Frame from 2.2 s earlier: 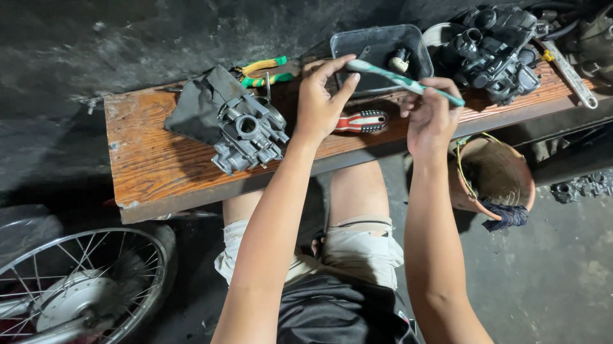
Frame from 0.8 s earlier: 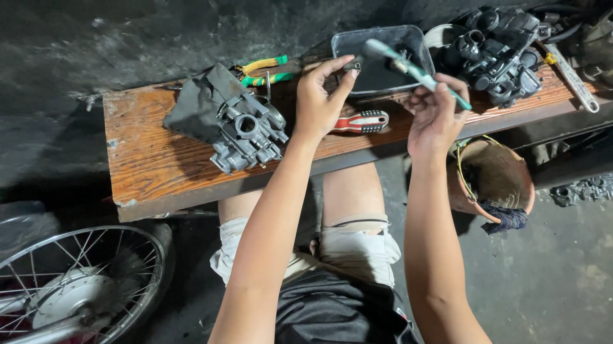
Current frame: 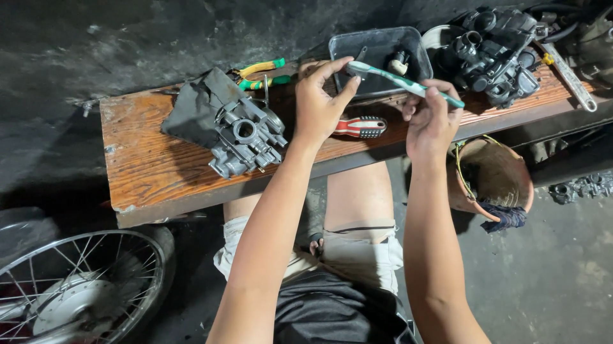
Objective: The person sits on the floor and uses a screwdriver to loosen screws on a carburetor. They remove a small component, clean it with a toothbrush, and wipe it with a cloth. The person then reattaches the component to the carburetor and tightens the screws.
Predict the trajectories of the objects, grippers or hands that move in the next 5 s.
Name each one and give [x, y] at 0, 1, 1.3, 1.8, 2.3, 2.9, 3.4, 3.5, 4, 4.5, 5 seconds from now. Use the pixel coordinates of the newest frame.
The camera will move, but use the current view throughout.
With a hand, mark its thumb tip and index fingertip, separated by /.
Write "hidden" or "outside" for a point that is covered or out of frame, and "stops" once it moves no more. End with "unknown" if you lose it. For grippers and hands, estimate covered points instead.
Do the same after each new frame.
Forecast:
small metal carburetor lever: [357, 62] [352, 59] [352, 58] [352, 63] [350, 71] [356, 73] [356, 69] [350, 68] [346, 71] [351, 65] [353, 64]
left hand: [357, 84]/[352, 62] [353, 79]/[347, 62] [353, 78]/[347, 60] [353, 82]/[347, 68] [353, 79]/[343, 74] [346, 80]/[345, 70] [346, 76]/[341, 69] [343, 76]/[336, 70] [346, 77]/[337, 80] [345, 74]/[338, 77] [346, 71]/[338, 74]

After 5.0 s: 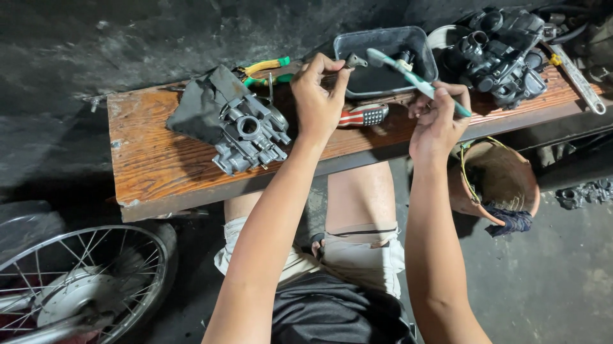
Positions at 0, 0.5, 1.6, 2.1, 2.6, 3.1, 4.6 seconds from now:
green and white toothbrush: [420, 82] [409, 83] [407, 81] [406, 77] [408, 75] [420, 75] [411, 83]
left hand: [349, 70]/[340, 72] [350, 71]/[347, 62] [353, 77]/[342, 67] [352, 74]/[339, 66] [354, 73]/[339, 63] [358, 72]/[354, 57] [367, 82]/[352, 71]
right hand: [442, 90]/[439, 89] [432, 93]/[431, 90] [434, 89]/[430, 84] [434, 87]/[429, 82] [429, 84]/[428, 79] [450, 86]/[443, 81] [438, 87]/[434, 84]

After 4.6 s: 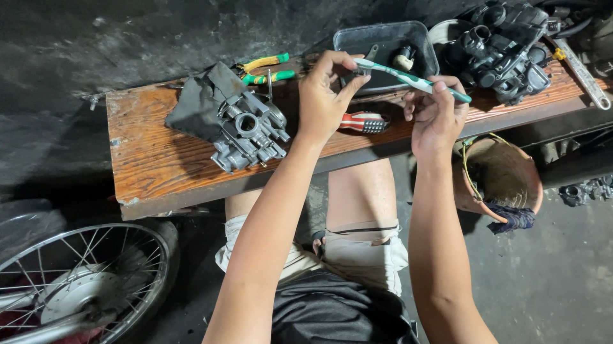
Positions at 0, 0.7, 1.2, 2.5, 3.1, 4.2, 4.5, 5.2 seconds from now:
green and white toothbrush: [413, 80] [413, 79] [417, 72] [409, 77] [420, 66] [422, 72] [420, 71] [416, 71]
small metal carburetor lever: [366, 63] [361, 60] [361, 63] [357, 65] [358, 60] [354, 55] stops
left hand: [368, 80]/[353, 68] [363, 81]/[347, 52] [363, 73]/[358, 69] [361, 77]/[359, 71] [362, 75]/[358, 71] [353, 64]/[346, 52] [358, 67]/[350, 55] [360, 70]/[338, 39]

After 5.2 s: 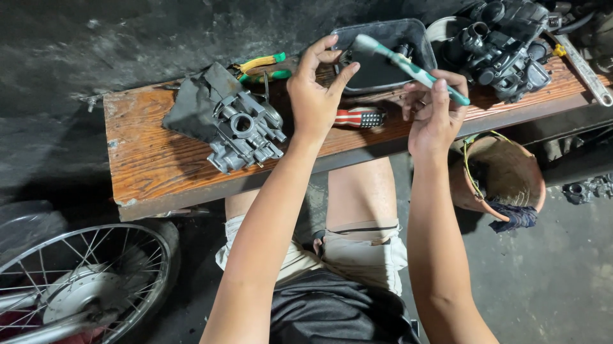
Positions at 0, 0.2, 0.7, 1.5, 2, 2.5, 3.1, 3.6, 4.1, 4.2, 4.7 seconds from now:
green and white toothbrush: [413, 70] [406, 72] [399, 77] [419, 66] [414, 73] [408, 68] stops
small metal carburetor lever: [347, 57] [347, 60] [351, 57] [350, 56] [358, 56] [355, 57] [357, 62] [354, 71] stops
left hand: [356, 70]/[334, 39] [358, 72]/[333, 39] [356, 73]/[334, 40] [358, 72]/[335, 45] [359, 67]/[349, 56] [362, 72]/[349, 48] [355, 69]/[358, 61] [349, 77]/[350, 71] [349, 73]/[351, 66] stops
right hand: [444, 83]/[437, 77] [435, 82]/[430, 75] [431, 84]/[425, 76] [443, 80]/[439, 73] [435, 85]/[461, 52] [431, 90]/[489, 57] [438, 88]/[493, 55] [445, 93]/[488, 53] [412, 94]/[404, 81] [414, 91]/[406, 80] [409, 87]/[404, 80]

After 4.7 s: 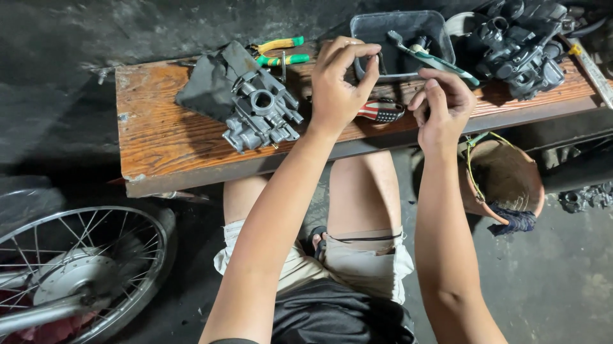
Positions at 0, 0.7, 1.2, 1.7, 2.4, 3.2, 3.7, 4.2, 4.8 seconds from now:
small metal carburetor lever: [380, 59] [369, 74] [338, 80] [316, 86] hidden hidden hidden hidden hidden
dark grey cloth: [215, 81] [215, 81] [214, 79] [216, 65] [299, 109] [309, 131] [318, 134] [328, 97] [343, 147]
left hand: [374, 62]/[376, 52] [374, 79]/[371, 61] [210, 80]/[203, 44] [185, 69]/[177, 61] [301, 146]/[281, 130] [291, 156]/[300, 139] [292, 163]/[308, 145] [319, 124]/[308, 115] [326, 160]/[332, 127]
right hand: [431, 81]/[427, 74] [379, 93]/[379, 76] [344, 92]/[346, 85] [323, 99]/[327, 87] [310, 131]/[307, 117] [299, 176]/[309, 167] [308, 170]/[314, 165] [332, 127]/[330, 108] [333, 156]/[333, 143]

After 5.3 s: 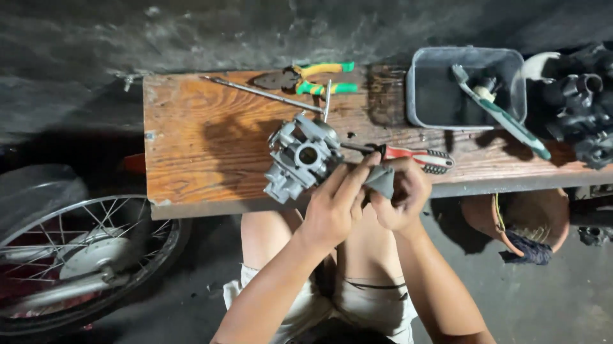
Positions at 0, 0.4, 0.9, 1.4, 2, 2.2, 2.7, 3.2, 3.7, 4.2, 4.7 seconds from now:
dark grey cloth: [379, 181] [375, 146] [361, 117] [363, 116] [362, 112] [363, 113] [362, 114] [360, 114] [361, 119] stops
left hand: [364, 183]/[380, 157] [373, 155]/[361, 146] [349, 126]/[357, 98] [357, 123]/[356, 108] [357, 119]/[354, 108] [361, 119]/[354, 110] [357, 120]/[355, 105] [355, 126]/[349, 106] [364, 129]/[357, 119] [357, 124]/[356, 112] [350, 125]/[355, 96]
right hand: [372, 189]/[379, 173] [376, 156]/[376, 154] [367, 126]/[369, 105] [368, 123]/[365, 106] [370, 120]/[360, 105] [370, 122]/[359, 108] [373, 123]/[359, 106] [376, 109]/[377, 101] [374, 110]/[373, 103] [375, 111]/[368, 114] [374, 117]/[372, 105]

